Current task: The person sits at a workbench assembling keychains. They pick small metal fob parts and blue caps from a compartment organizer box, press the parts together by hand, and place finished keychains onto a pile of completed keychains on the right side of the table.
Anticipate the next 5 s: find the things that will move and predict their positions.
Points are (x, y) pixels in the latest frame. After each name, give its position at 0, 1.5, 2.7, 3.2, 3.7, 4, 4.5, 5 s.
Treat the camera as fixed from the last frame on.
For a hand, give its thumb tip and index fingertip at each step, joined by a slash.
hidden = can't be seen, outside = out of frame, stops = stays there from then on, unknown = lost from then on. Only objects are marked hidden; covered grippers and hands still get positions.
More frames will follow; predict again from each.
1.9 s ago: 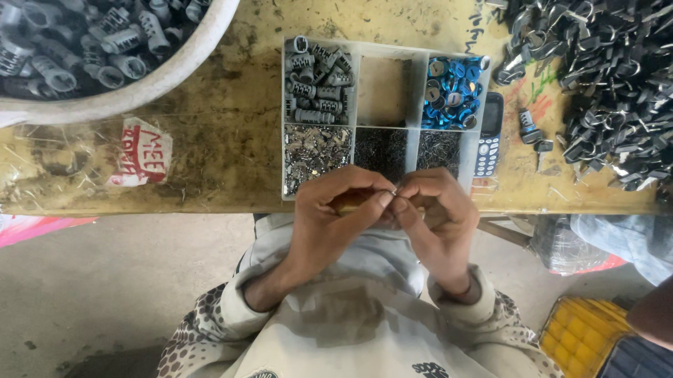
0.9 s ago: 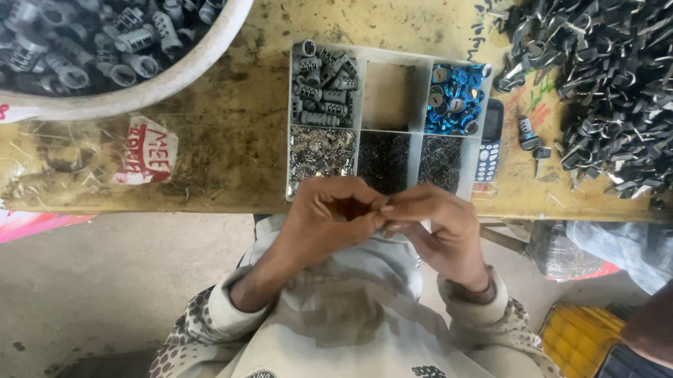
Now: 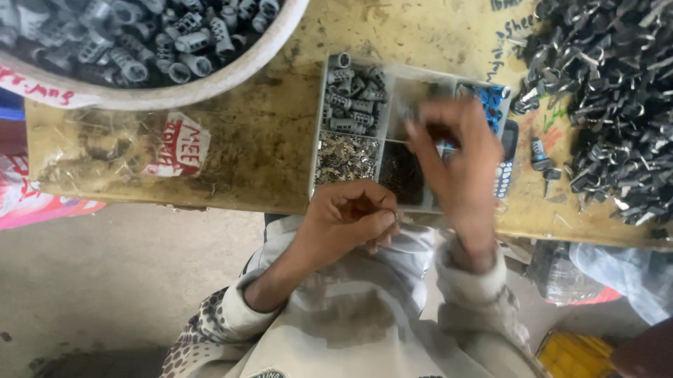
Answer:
black key pair with lock cylinder: (544, 165) (544, 165) (544, 165) (541, 167) (438, 191) (410, 190) hidden hidden
grey lock cylinder: (411, 116) (397, 203) hidden (397, 220) (407, 221) hidden hidden hidden
left hand: (388, 217)/(393, 214) (390, 209)/(396, 197) (394, 227)/(397, 206) (398, 219)/(406, 199) (398, 222)/(410, 203) (393, 216)/(397, 192) (369, 224)/(374, 222) (338, 183)/(334, 182)
right hand: (404, 125)/(421, 113) (431, 188)/(437, 169) (404, 217)/(409, 198) (535, 185)/(562, 173) (447, 212)/(487, 204) (396, 236)/(427, 199) (539, 126)/(575, 73) (391, 187)/(395, 178)

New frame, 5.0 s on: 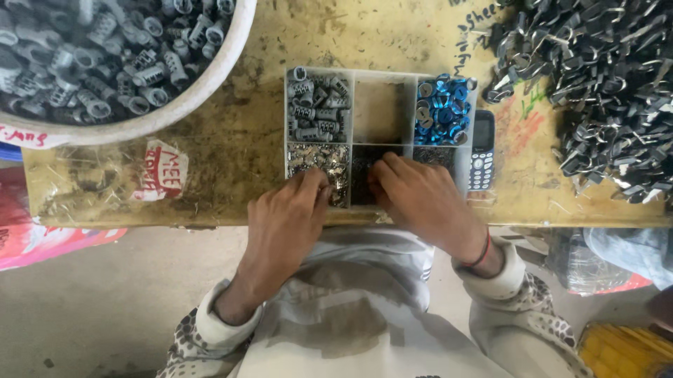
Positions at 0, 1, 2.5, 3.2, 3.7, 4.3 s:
small metal shutter piece: hidden (396, 210) (378, 198) (393, 207) (394, 212) hidden
left hand: (326, 191)/(322, 190) (384, 214)/(392, 197) (372, 200)/(375, 193) (381, 213)/(388, 203) (382, 214)/(388, 206) (371, 214)/(373, 212)
right hand: (380, 190)/(384, 180) (402, 217)/(399, 209) (441, 189)/(443, 179) (399, 217)/(403, 206) (399, 219)/(402, 208) (385, 212)/(377, 195)

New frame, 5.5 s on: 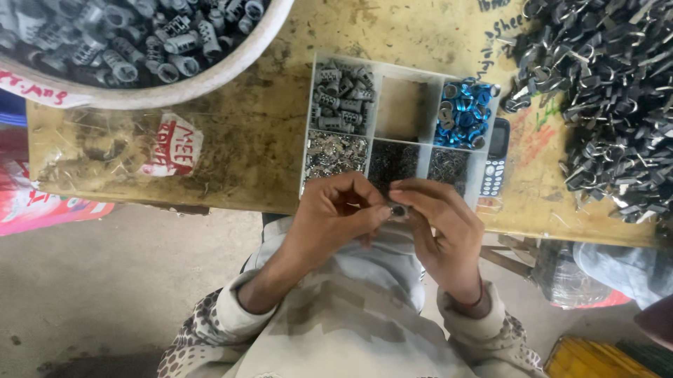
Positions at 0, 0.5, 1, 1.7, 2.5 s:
left hand: (384, 212)/(379, 210) (390, 216)/(382, 205) (389, 206)/(394, 198) (392, 219)/(403, 210) (407, 238)/(410, 209)
right hand: (414, 208)/(402, 190) (410, 219)/(400, 197) (475, 88)/(483, 81) (425, 220)/(424, 199) (407, 228)/(411, 206)

